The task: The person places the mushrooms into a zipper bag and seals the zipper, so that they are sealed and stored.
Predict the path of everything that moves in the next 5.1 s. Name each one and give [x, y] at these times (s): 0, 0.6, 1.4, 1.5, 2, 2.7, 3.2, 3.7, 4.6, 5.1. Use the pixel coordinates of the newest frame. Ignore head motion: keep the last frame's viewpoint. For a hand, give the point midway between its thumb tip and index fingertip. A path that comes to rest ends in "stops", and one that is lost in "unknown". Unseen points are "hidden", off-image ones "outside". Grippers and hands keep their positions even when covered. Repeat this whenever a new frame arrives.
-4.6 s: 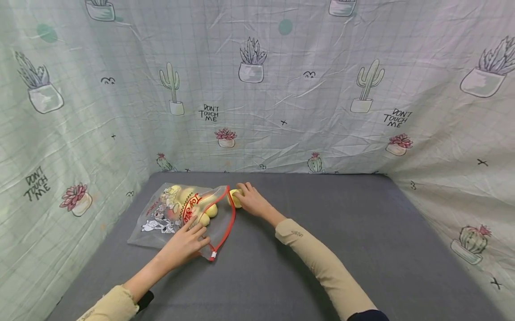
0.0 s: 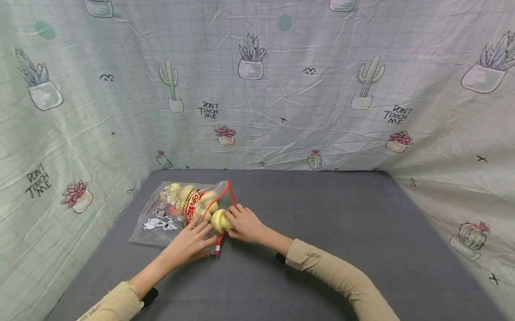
pale yellow mushroom: [221, 220] [216, 220] [217, 224] [217, 224] [218, 226] [214, 223] [214, 223] [213, 221] [206, 217] [203, 216]
right hand: [224, 223] [218, 224] [217, 227] [218, 229] [222, 238] [220, 236] [223, 235] [220, 233] [210, 229] [208, 231]

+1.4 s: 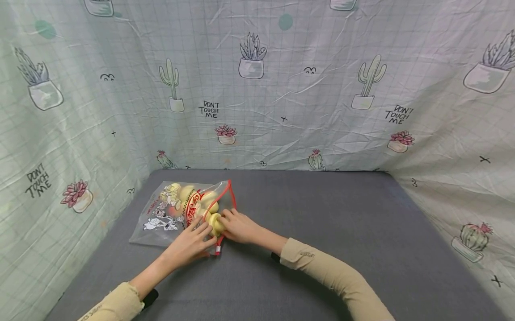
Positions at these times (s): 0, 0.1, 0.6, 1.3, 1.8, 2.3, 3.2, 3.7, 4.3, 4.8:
pale yellow mushroom: [217, 224] [217, 225] [218, 226] [214, 223] [214, 223] [213, 222] [207, 217] stops
left hand: [210, 250] [210, 250] [210, 250] [210, 251] [213, 248] [213, 248] [211, 248] [206, 244] [197, 238] [194, 237]
right hand: [218, 227] [219, 229] [223, 239] [221, 236] [223, 235] [220, 233] [210, 229] stops

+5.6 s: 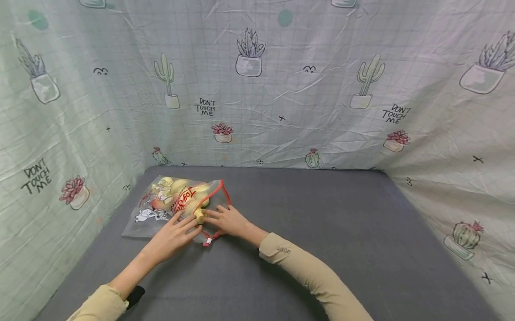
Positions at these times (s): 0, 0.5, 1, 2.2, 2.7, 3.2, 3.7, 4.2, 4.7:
right hand: [205, 229] [212, 231] [215, 237] [210, 246] [208, 250] [206, 247] [205, 243] [205, 239] [207, 238]

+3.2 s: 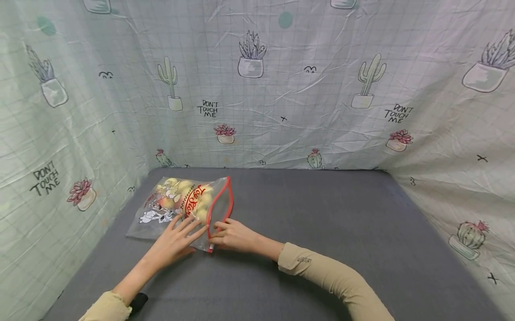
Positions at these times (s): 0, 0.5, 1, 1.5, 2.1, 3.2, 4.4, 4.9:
left hand: [199, 241] [201, 241] [203, 241] [207, 237] [206, 239] [209, 237] stops
right hand: [210, 246] [208, 243] [208, 239] [210, 238] [210, 238] [211, 233] [214, 230] [214, 228]

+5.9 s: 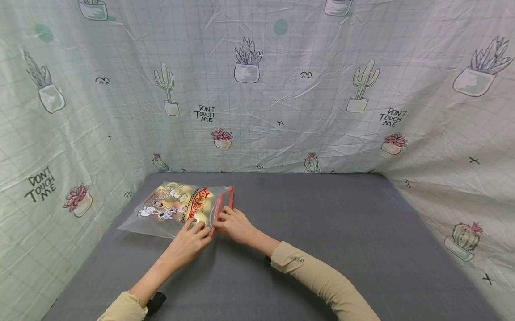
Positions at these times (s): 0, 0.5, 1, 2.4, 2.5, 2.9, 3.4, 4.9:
left hand: [205, 240] [206, 240] [203, 240] [199, 241] [199, 241] [199, 243] [196, 244] [194, 244]
right hand: [212, 228] [212, 226] [212, 224] [216, 219] [216, 219] [217, 219] [218, 217] [221, 212]

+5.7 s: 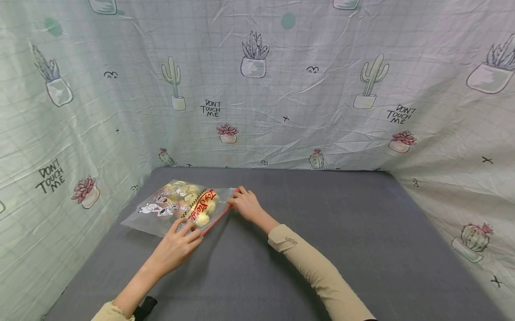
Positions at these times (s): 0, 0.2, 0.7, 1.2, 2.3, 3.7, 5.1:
clear printed zipper bag with red seal: [179, 208] [179, 208] [179, 208] [178, 208] [178, 209] [178, 212] [187, 217]
left hand: [196, 239] [196, 240] [194, 238] [192, 239] [187, 241] [189, 244] [224, 253]
right hand: [226, 205] [228, 204] [230, 202] [231, 202] [233, 201] [235, 199] [255, 211]

